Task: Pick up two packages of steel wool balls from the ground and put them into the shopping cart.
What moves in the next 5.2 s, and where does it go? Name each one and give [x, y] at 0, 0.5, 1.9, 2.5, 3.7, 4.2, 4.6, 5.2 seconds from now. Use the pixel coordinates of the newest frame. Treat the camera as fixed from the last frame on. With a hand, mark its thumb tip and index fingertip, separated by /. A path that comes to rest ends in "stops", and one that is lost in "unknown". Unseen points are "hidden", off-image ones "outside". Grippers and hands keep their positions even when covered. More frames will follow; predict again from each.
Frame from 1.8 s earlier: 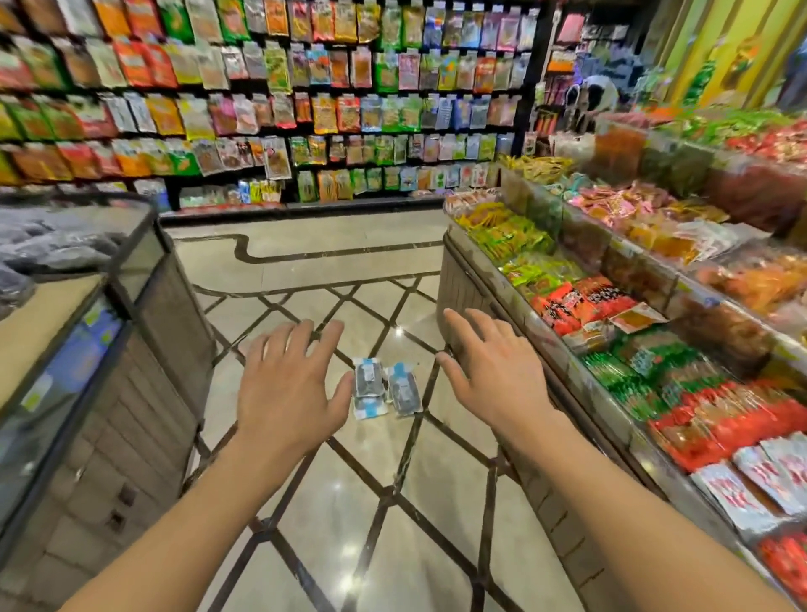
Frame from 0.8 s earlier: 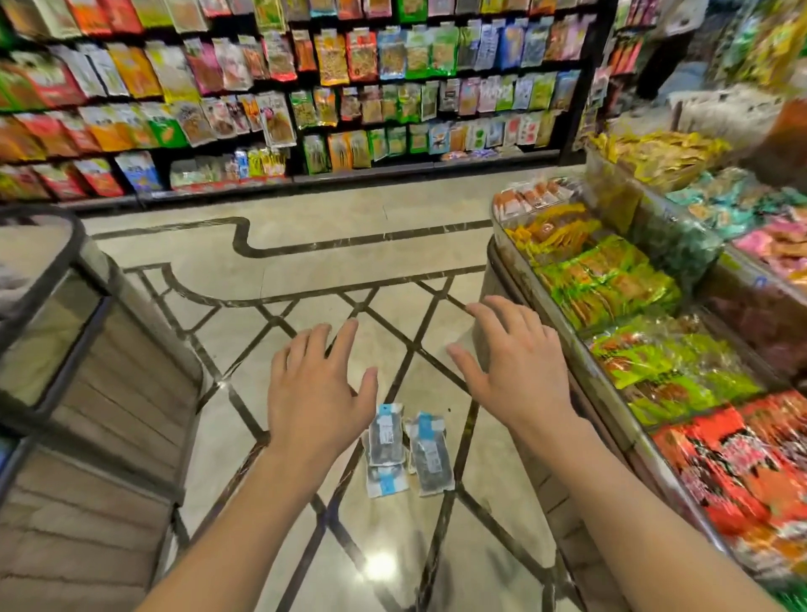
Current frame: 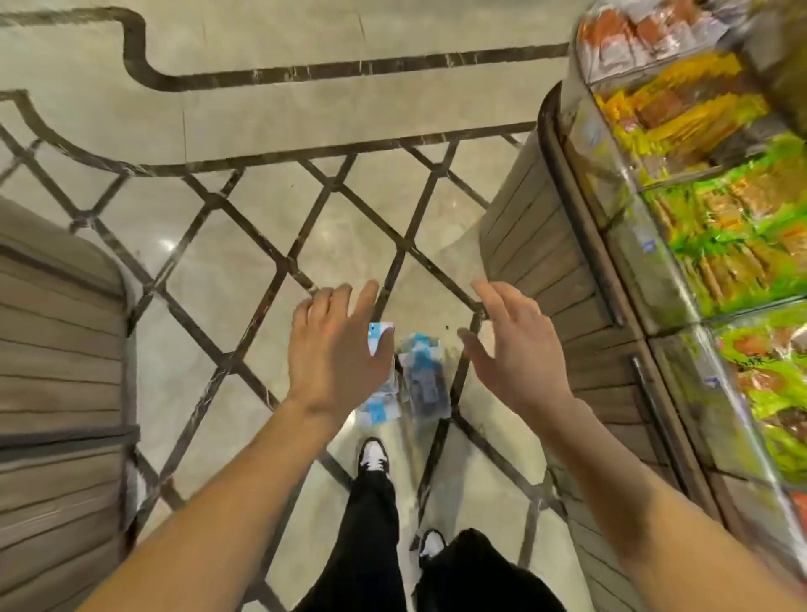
blue-and-white steel wool package: [381, 353] [381, 353] [378, 377] [297, 327] hidden hidden hidden hidden
blue-and-white steel wool package: [425, 384] [425, 384] [423, 384] [378, 313] hidden hidden hidden hidden
left hand: [383, 334]/[364, 292] [388, 348]/[378, 328] [389, 397]/[376, 359] [308, 329]/[278, 308] unknown
right hand: [462, 329]/[478, 283] [434, 357]/[440, 336] [419, 373]/[437, 371] [369, 300]/[389, 291] unknown

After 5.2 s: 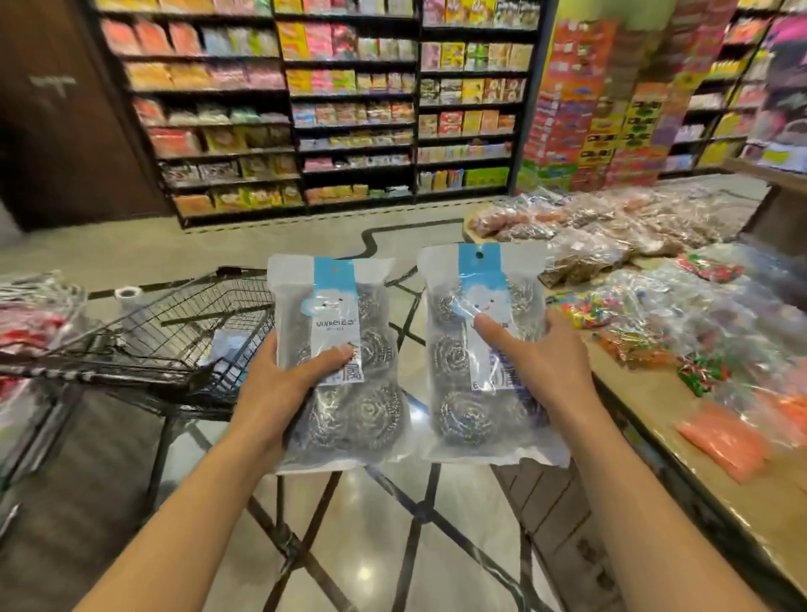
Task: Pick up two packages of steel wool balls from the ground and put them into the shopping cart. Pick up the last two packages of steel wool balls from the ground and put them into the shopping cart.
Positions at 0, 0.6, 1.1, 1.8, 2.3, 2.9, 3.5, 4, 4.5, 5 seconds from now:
blue-and-white steel wool package: [337, 362] [287, 244] [274, 217] [179, 260] [172, 319] [218, 366] [209, 350] [203, 342] [203, 342] hidden
blue-and-white steel wool package: [487, 355] [390, 248] [343, 213] [231, 225] [207, 280] [236, 334] [234, 331] [218, 281] hidden hidden
left hand: [351, 353]/[324, 325] [296, 242]/[281, 232] [280, 218]/[262, 218] [182, 263]/[162, 267] [175, 309]/[150, 342] [224, 358]/[198, 387] [213, 350]/[187, 365] [130, 300]/[94, 308] [73, 316]/[1, 339] outside
right hand: [474, 320]/[503, 318] [370, 215]/[396, 221] [332, 194]/[349, 199] [222, 225]/[233, 223] [201, 286]/[210, 282] [227, 337]/[237, 333] [227, 335]/[237, 320] [138, 279]/[119, 280] [29, 285]/outside [51, 596]/outside

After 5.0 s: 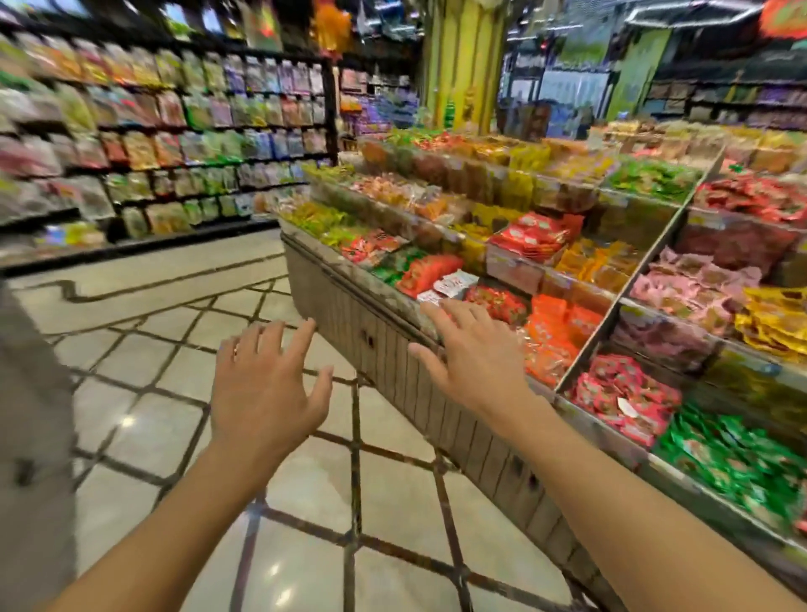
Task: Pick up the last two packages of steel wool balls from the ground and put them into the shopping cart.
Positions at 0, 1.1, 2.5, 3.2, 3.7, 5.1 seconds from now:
blue-and-white steel wool package: [246, 371] [246, 371] [246, 371] [246, 371] [246, 371] [199, 309]
blue-and-white steel wool package: [273, 352] [273, 352] [273, 352] [273, 352] [273, 352] [234, 290]
left hand: [327, 371]/[302, 327] [211, 264]/[191, 253] [203, 216]/[192, 213] [217, 258]/[210, 261] [241, 334]/[234, 336] [197, 304]/[186, 306]
right hand: [415, 346]/[430, 312] [258, 241]/[263, 228] [232, 206]/[235, 199] [238, 252]/[240, 249] [263, 326]/[265, 323] [228, 288]/[235, 288]

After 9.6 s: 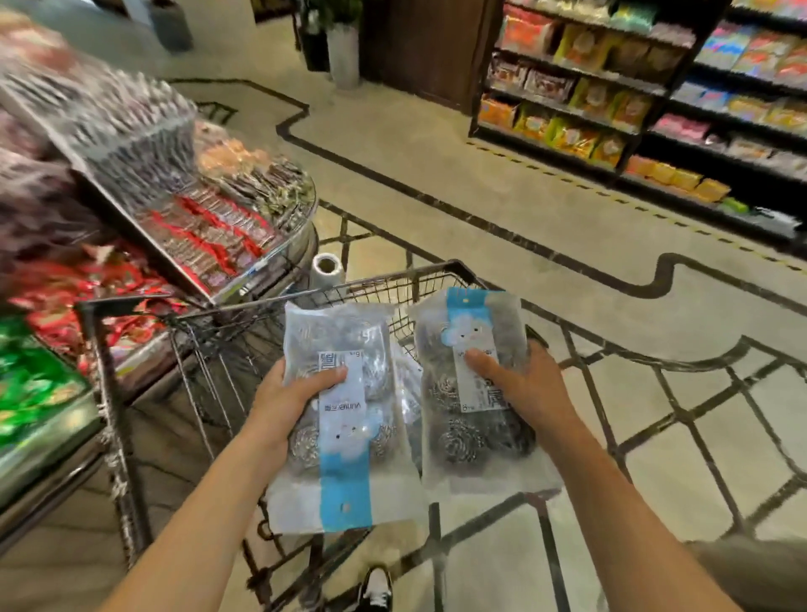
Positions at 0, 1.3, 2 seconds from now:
blue-and-white steel wool package: [342, 415] [342, 440] [340, 438]
blue-and-white steel wool package: [479, 391] [395, 394] [395, 399]
left hand: [346, 376]/[332, 356] [343, 420]/[313, 430] [342, 431]/[312, 417]
right hand: [462, 352]/[481, 348] [370, 382]/[398, 370] [384, 387]/[408, 366]

